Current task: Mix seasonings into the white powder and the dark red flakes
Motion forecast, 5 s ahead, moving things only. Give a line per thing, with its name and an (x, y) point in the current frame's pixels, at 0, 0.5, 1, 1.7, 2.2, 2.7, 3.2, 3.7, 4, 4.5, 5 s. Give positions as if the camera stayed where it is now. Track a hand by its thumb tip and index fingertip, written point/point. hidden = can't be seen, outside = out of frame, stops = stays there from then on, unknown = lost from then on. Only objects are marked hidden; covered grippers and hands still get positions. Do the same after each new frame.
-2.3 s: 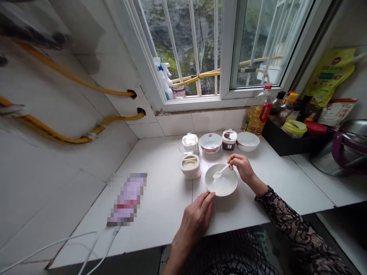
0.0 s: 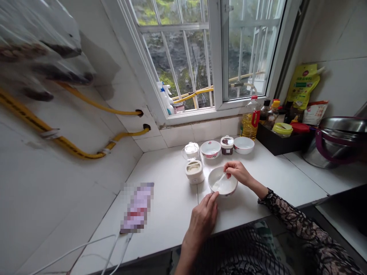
small white plastic spoon: (221, 179) (223, 172) (198, 163) (222, 180) (225, 174) (223, 177) (222, 177) (204, 158) (201, 160) (219, 176) (224, 182)
right hand: (227, 171)/(224, 173) (231, 164)/(228, 165) (205, 164)/(201, 169) (226, 175)/(224, 179) (233, 166)/(230, 166) (229, 170)/(226, 174) (230, 169)/(228, 170) (213, 154)/(210, 156) (209, 158)/(205, 161) (227, 172)/(223, 176) (228, 174)/(226, 179)

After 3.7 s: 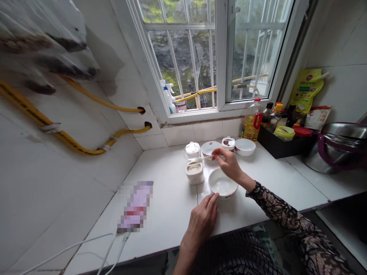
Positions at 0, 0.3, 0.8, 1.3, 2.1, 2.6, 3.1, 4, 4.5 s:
small white plastic spoon: (205, 158) (202, 160) (219, 177) (224, 183) (225, 177) (200, 164) (221, 164) (229, 177) (227, 176)
right hand: (214, 155)/(211, 157) (210, 158)/(206, 162) (227, 173)/(223, 177) (229, 175)/(226, 180) (234, 170)/(232, 171) (208, 163)/(203, 167) (228, 159)/(225, 163) (237, 169)/(236, 170) (236, 169)/(234, 170)

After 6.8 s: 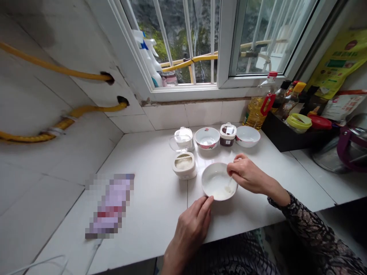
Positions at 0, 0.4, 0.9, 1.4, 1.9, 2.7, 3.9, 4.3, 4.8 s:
small white plastic spoon: (230, 183) (223, 177) (224, 171) (194, 150) (205, 154) (218, 177) (187, 157) (214, 165) (222, 173)
right hand: (234, 170)/(232, 178) (232, 167)/(230, 172) (234, 162)/(232, 164) (209, 148)/(205, 151) (218, 148)/(216, 148) (227, 166)/(225, 171) (203, 158)/(193, 163) (224, 156)/(221, 160) (231, 165)/(228, 171)

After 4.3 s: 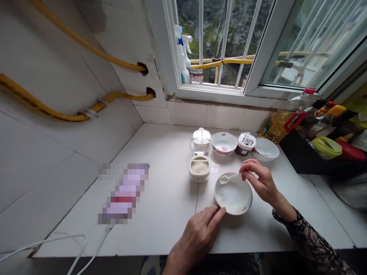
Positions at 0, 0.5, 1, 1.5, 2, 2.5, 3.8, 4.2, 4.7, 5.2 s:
small white plastic spoon: (231, 176) (238, 186) (229, 192) (233, 187) (222, 161) (219, 164) (230, 192) (234, 186) (211, 164) (233, 177)
right hand: (243, 170)/(240, 174) (249, 180)/(244, 186) (239, 182)/(237, 189) (245, 178)/(243, 182) (238, 157)/(235, 158) (237, 162)/(233, 165) (240, 183)/(238, 188) (247, 178)/(244, 182) (228, 167)/(220, 170) (245, 166)/(242, 172)

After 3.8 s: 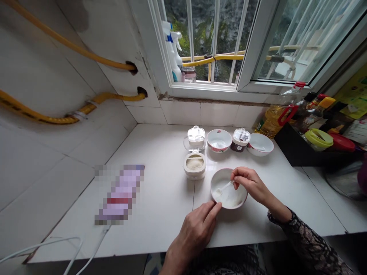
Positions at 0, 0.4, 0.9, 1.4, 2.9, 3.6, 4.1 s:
small white plastic spoon: (226, 187) (230, 181) (205, 161) (228, 172) (233, 193) (220, 187) (236, 192)
right hand: (235, 177)/(233, 183) (242, 173)/(240, 176) (222, 162)/(214, 166) (240, 161)/(237, 167) (242, 185)/(235, 194) (227, 181)/(219, 186) (248, 182)/(239, 188)

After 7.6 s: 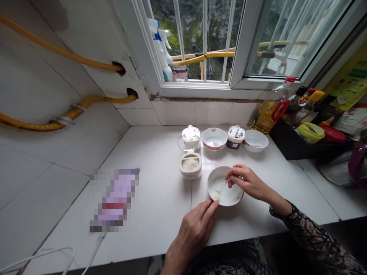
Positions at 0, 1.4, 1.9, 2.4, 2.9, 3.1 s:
small white plastic spoon: (222, 187) (203, 155) (226, 172) (225, 172) (226, 187) (228, 171)
right hand: (230, 175)/(226, 183) (218, 157)/(209, 160) (232, 161)/(229, 166) (234, 169)/(226, 174) (232, 173)/(227, 179) (235, 168)/(228, 173)

